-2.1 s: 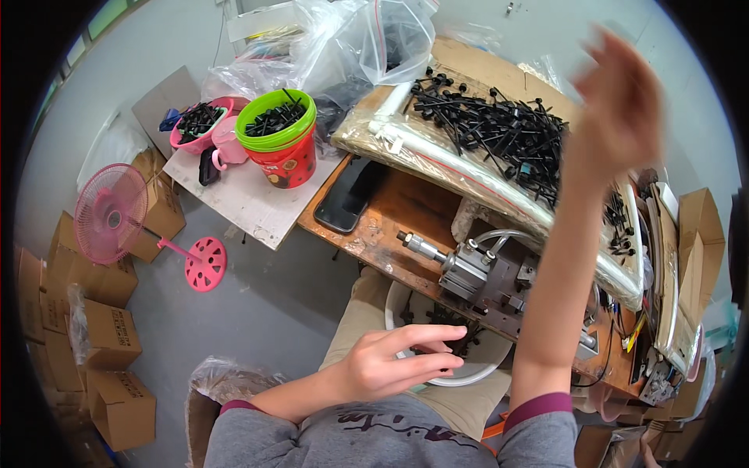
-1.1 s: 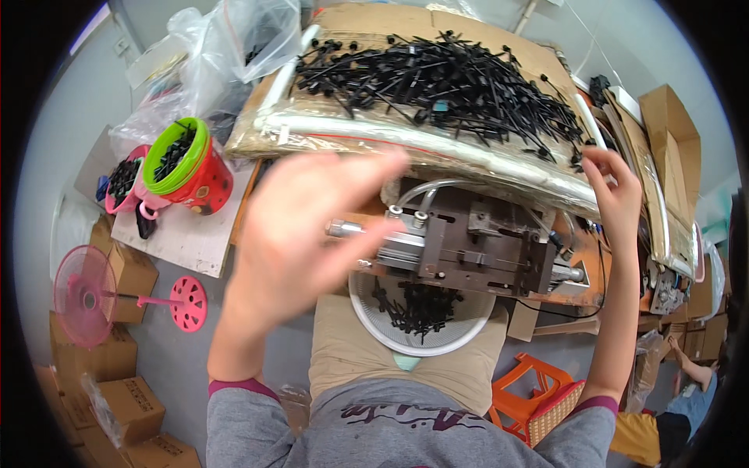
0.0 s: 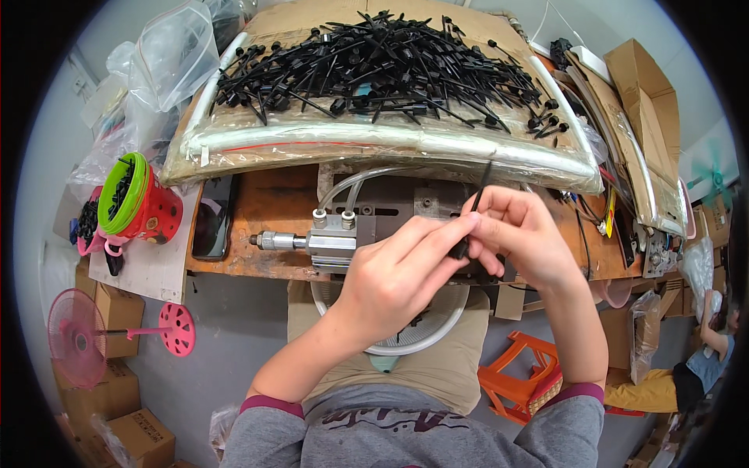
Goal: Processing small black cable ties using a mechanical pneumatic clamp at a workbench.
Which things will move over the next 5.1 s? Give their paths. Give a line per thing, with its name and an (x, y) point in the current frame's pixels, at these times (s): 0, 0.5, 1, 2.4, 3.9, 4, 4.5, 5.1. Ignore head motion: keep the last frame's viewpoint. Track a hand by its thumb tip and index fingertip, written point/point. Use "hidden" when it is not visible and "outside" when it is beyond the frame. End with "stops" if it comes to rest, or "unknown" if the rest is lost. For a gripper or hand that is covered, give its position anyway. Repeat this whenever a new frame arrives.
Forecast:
black cable tie: (470, 222) (432, 242) (428, 238) hidden hidden hidden hidden hidden
bunch of black cable ties: hidden hidden (497, 80) (467, 303) (479, 322) (484, 318) (501, 320) (490, 332)
black cable tie: hidden hidden hidden (442, 298) (427, 265) (427, 265) hidden hidden
black cable tie: hidden hidden hidden hidden (459, 313) (452, 299) (428, 243) hidden
left hand: (455, 264)/(470, 227) (430, 306)/(428, 291) (425, 299)/(426, 285) (441, 319)/(445, 283) (451, 344)/(462, 309) (445, 333)/(452, 308) (425, 300)/(428, 285) (433, 324)/(439, 300)
right hand: (471, 217)/(464, 223) (461, 74)/(473, 46) (500, 98)/(497, 74) (458, 275)/(458, 251) (468, 296)/(466, 272) (474, 289)/(471, 265) (487, 286)/(486, 263) (472, 280)/(474, 259)

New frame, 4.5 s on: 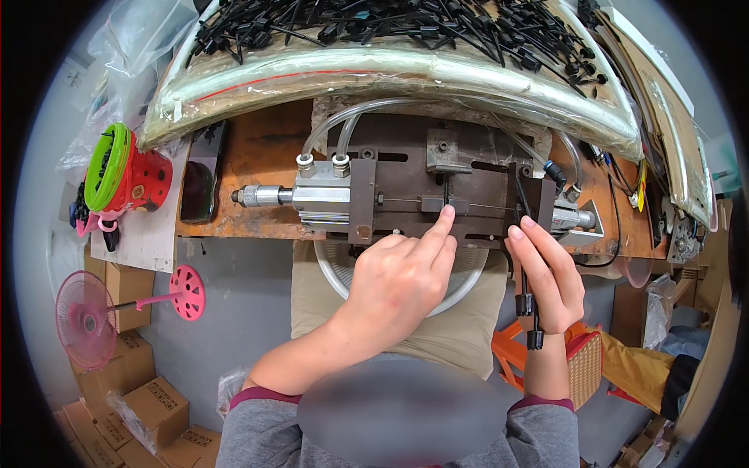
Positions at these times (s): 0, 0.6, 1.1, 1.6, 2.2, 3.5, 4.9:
bunch of black cable ties: (529, 298) (516, 314) (549, 306) (498, 335) (565, 317) hidden hidden
black cable tie: hidden (458, 235) (446, 197) (444, 220) hidden hidden hidden
black cable tie: hidden hidden hidden (476, 252) (448, 198) hidden hidden
bunch of black cable ties: hidden hidden hidden hidden hidden (522, 19) (607, 35)
left hand: (439, 264)/(443, 247) (448, 297)/(457, 269) (438, 267)/(440, 246) (468, 301)/(473, 268) (439, 267)/(444, 245) (436, 267)/(440, 251) (474, 167)/(449, 83)
right hand: (515, 255)/(517, 226) (498, 245)/(502, 220) (515, 250)/(526, 229) (465, 275)/(507, 245) (555, 295)/(544, 231) (535, 48)/(526, 16) (618, 34)/(599, 28)

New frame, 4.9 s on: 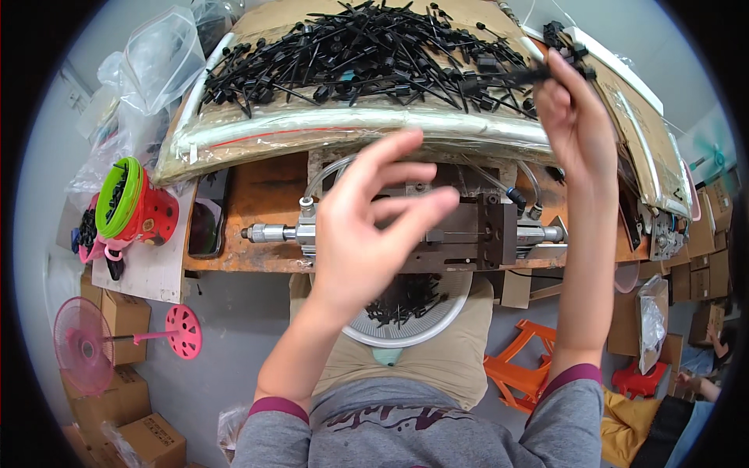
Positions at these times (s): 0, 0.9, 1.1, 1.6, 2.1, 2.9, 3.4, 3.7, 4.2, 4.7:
bunch of black cable ties: (550, 68) (523, 57) (493, 78) (571, 74) (518, 237) (514, 269) (484, 298) (484, 309) (497, 306) (475, 294)
black cable tie: hidden hidden hidden hidden (450, 286) (426, 229) (424, 241) hidden hidden hidden
black cable tie: hidden hidden hidden hidden hidden hidden hidden (438, 255) (425, 228) (424, 253)
left hand: (441, 200)/(418, 134) (428, 289)/(430, 269) (423, 292)/(425, 277) (425, 287)/(427, 271) (432, 318)/(444, 280) (425, 288)/(428, 270) (448, 308)/(446, 282) (435, 312)/(438, 287) (426, 288)/(426, 272) (436, 328)/(446, 300)
right hand: (560, 64)/(543, 63) (510, 57)/(514, 42) (500, 83)/(488, 65) (556, 69)/(544, 62) (531, 230)/(525, 228) (495, 258)/(503, 247) (479, 304)/(475, 270) (474, 288)/(470, 260) (483, 279)/(492, 267) (467, 281)/(469, 257)

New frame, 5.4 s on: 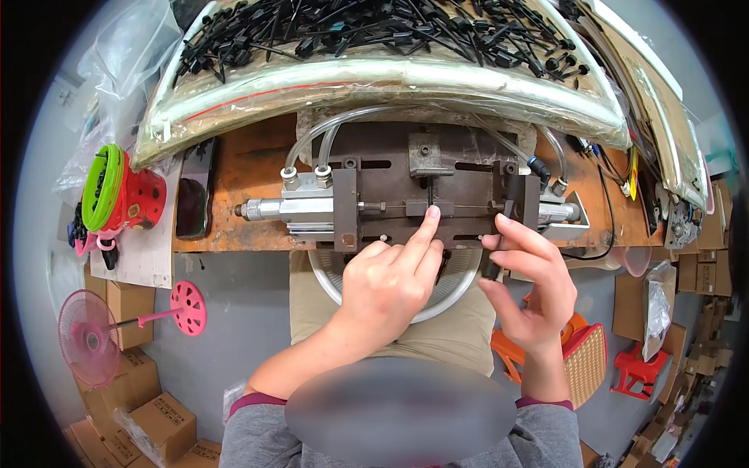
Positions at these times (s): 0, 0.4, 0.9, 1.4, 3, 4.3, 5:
bunch of black cable ties: hidden hidden hidden (480, 32) (538, 173) (507, 282) (522, 285)
left hand: (430, 270)/(433, 249) (506, 41)/(496, 26) (486, 43)/(486, 37) (507, 45)/(476, 25) (470, 264)/(473, 182) (467, 299)/(469, 267) (431, 268)/(434, 248)
right hand: (479, 282)/(498, 253) (448, 274)/(445, 258) (439, 268)/(440, 251) (542, 62)/(544, 26) (509, 174)/(510, 170) (498, 272)/(500, 241) (502, 253)/(531, 256)

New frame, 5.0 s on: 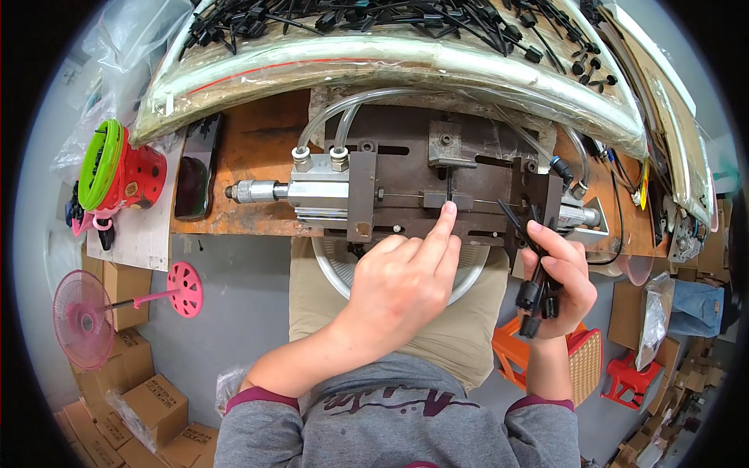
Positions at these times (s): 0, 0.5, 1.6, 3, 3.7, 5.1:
bunch of black cable ties: (536, 287) (507, 294) (539, 276) (517, 266) (558, 243) hidden
black cable tie: (449, 192) (448, 209) hidden hidden hidden hidden
left hand: (441, 263)/(446, 243) (469, 300)/(484, 268) (434, 268)/(444, 241) (437, 263)/(446, 241) (440, 262)/(447, 245) (469, 3)/outside
right hand: (517, 252)/(549, 258) (500, 268)/(514, 259) (525, 259)/(532, 234) (521, 254)/(521, 237) (537, 259)/(568, 207) (455, 257)/(473, 227)

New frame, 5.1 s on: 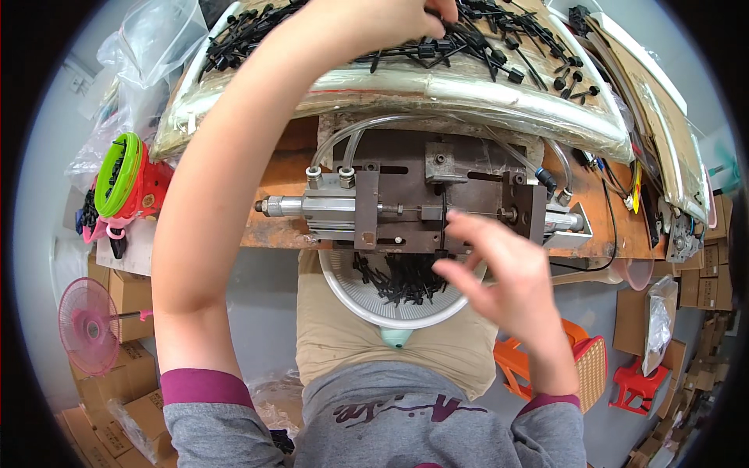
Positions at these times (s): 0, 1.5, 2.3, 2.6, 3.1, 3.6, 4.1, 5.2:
bunch of black cable ties: hidden (470, 31) outside (535, 13) (513, 21) (497, 41) (497, 50) (511, 107)
black cable tie: hidden hidden hidden hidden hidden (462, 194) (435, 207) hidden
left hand: (440, 28)/(445, 18) (435, 272)/(435, 254) (440, 291)/(440, 268) (464, 98)/(436, 30) (465, 24)/(464, 12) (455, 269)/(460, 238) (436, 277)/(438, 258) (505, 164)/(504, 131)
right hand: (444, 267)/(458, 237) (464, 47)/(474, 24) outside (526, 5)/outside (512, 12)/(497, 3) (505, 42)/(481, 17) (515, 43)/(506, 28) (509, 112)/(502, 62)

